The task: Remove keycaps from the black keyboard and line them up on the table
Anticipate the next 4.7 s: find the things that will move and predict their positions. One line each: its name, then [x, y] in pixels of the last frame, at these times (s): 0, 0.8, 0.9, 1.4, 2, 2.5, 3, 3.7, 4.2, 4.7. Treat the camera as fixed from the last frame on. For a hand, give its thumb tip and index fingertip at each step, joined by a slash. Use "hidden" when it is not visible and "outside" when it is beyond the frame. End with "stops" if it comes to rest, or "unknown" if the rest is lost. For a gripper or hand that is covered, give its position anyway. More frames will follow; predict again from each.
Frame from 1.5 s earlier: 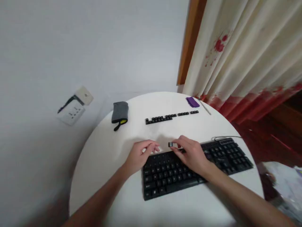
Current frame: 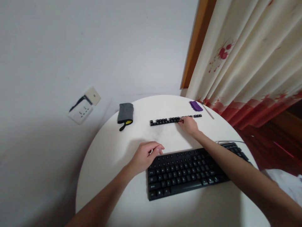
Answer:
wire keycap puller: [184, 120] [188, 118] [192, 117] [210, 144] [206, 149] [204, 150] [198, 149] [184, 163] [184, 164] [183, 161]
small black keycap: hidden hidden hidden hidden [197, 156] [196, 157] [188, 148] [168, 158] stops
left hand: [161, 147]/[164, 152] [160, 148]/[163, 153] [160, 148]/[163, 152] [161, 147]/[163, 152] [162, 148]/[164, 153] [162, 148]/[163, 153] [162, 149]/[165, 151] [169, 163]/[172, 157] [169, 163]/[172, 158] [166, 157]/[174, 155]
right hand: [180, 123]/[181, 124] [183, 117]/[183, 121] [191, 112]/[187, 118] [208, 135]/[206, 142] [199, 145]/[203, 155] [197, 147]/[199, 157] [197, 141]/[196, 148] [181, 167]/[174, 162] [179, 166]/[172, 160] [180, 164]/[173, 159]

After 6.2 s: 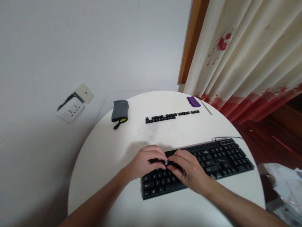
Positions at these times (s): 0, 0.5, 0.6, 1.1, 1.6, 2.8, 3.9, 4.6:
wire keycap puller: [176, 165] [176, 165] [178, 164] [183, 156] [187, 121] [183, 116] [206, 130] [213, 133]
small black keycap: [166, 163] [167, 162] [169, 160] [174, 153] [181, 120] [177, 117] stops
left hand: [166, 167]/[168, 162] [166, 169]/[167, 162] [165, 164]/[167, 159] [156, 144]/[159, 148] [155, 145]/[158, 149] [156, 146]/[158, 150] [145, 136]/[148, 130] [149, 131]/[149, 126]
right hand: [170, 167]/[167, 163] [171, 165]/[168, 162] [172, 163]/[170, 160] [178, 155]/[175, 154] [183, 121]/[183, 121] [180, 119]/[180, 120] [200, 128]/[198, 131] [205, 130]/[202, 132]

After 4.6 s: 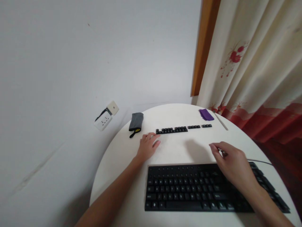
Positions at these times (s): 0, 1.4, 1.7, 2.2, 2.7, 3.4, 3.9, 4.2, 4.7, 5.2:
wire keycap puller: [221, 152] [196, 140] [196, 140] [196, 140] [225, 149] [212, 176] [212, 171] [198, 154] [182, 158] [180, 161]
small black keycap: hidden hidden hidden hidden hidden [200, 175] [200, 174] [187, 155] [170, 156] [170, 159]
left hand: [158, 142]/[159, 136] [149, 141]/[153, 134] [149, 141]/[153, 134] [149, 141]/[153, 134] [150, 141]/[154, 135] [166, 155]/[172, 157] [167, 156]/[172, 158] [170, 158]/[174, 153] [171, 160]/[172, 155] [173, 163]/[172, 158]
right hand: [212, 147]/[210, 149] [188, 136]/[185, 134] [188, 136]/[185, 134] [188, 135]/[187, 132] [227, 137]/[215, 144] [203, 169]/[201, 176] [209, 159]/[207, 168] [195, 144]/[193, 151] [179, 156]/[175, 158] [176, 160]/[172, 160]

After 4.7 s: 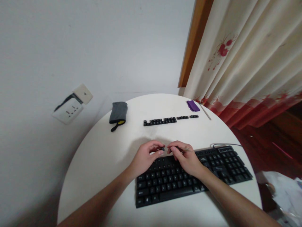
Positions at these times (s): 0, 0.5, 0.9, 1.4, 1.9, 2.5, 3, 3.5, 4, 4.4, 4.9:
wire keycap puller: [176, 149] [174, 152] [182, 153] [173, 158] [179, 146] [185, 123] [185, 122] [183, 123] [186, 123] [184, 122] [183, 120]
small black keycap: [162, 149] [163, 152] [163, 148] [166, 152] [172, 143] [181, 124] [180, 123] [180, 124] [180, 126] [180, 123] [179, 121]
left hand: [163, 152]/[164, 148] [165, 155]/[164, 150] [164, 151]/[164, 148] [164, 155]/[163, 152] [161, 145]/[163, 148] [162, 150]/[164, 156] [163, 151]/[164, 158] stops
right hand: [172, 148]/[168, 150] [170, 152]/[165, 153] [178, 149]/[172, 151] [169, 157]/[163, 152] [174, 146]/[171, 144] [182, 126]/[183, 126] [181, 126]/[183, 123] [182, 127]/[180, 125] [183, 128]/[184, 127] [182, 126]/[184, 127] [181, 124]/[182, 124]

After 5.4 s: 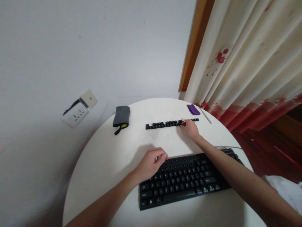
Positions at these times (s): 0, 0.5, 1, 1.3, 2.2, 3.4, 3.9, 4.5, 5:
wire keycap puller: [184, 123] [184, 123] [200, 119] [224, 144] [208, 162] [181, 150] [179, 160] [189, 157] [178, 163]
small black keycap: hidden hidden hidden hidden [200, 165] [167, 152] [165, 158] [166, 152] [169, 158]
left hand: [166, 155]/[167, 163] [167, 155]/[168, 163] [167, 155]/[168, 163] [167, 155]/[167, 163] [167, 155]/[168, 163] [166, 155]/[168, 149] [168, 162]/[166, 156] [167, 154]/[167, 151] [170, 162]/[168, 158]
right hand: [182, 126]/[182, 126] [182, 126]/[182, 126] [200, 115]/[194, 121] [227, 134]/[214, 140] [204, 156]/[202, 162] [176, 149]/[172, 152] [174, 160]/[168, 160] [185, 153]/[178, 154] [173, 163]/[168, 159]

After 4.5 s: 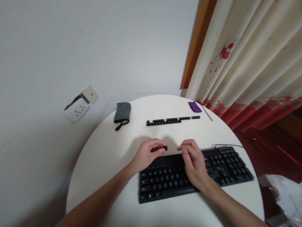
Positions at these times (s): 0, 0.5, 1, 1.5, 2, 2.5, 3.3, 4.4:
wire keycap puller: [189, 153] [178, 159] [192, 126] [190, 123] [188, 120] [188, 120] [197, 121] [210, 159]
small black keycap: [165, 148] [169, 154] [186, 125] [185, 124] [184, 121] stops
left hand: [166, 150]/[166, 147] [169, 158]/[168, 155] [161, 143]/[163, 143] [163, 145]/[166, 150] [163, 146]/[166, 151] stops
right hand: [184, 149]/[177, 150] [172, 159]/[168, 155] [188, 128]/[187, 126] [187, 126]/[188, 126] [185, 124]/[186, 124] [184, 123]/[185, 124] [192, 122]/[192, 122] [211, 161]/[201, 158]

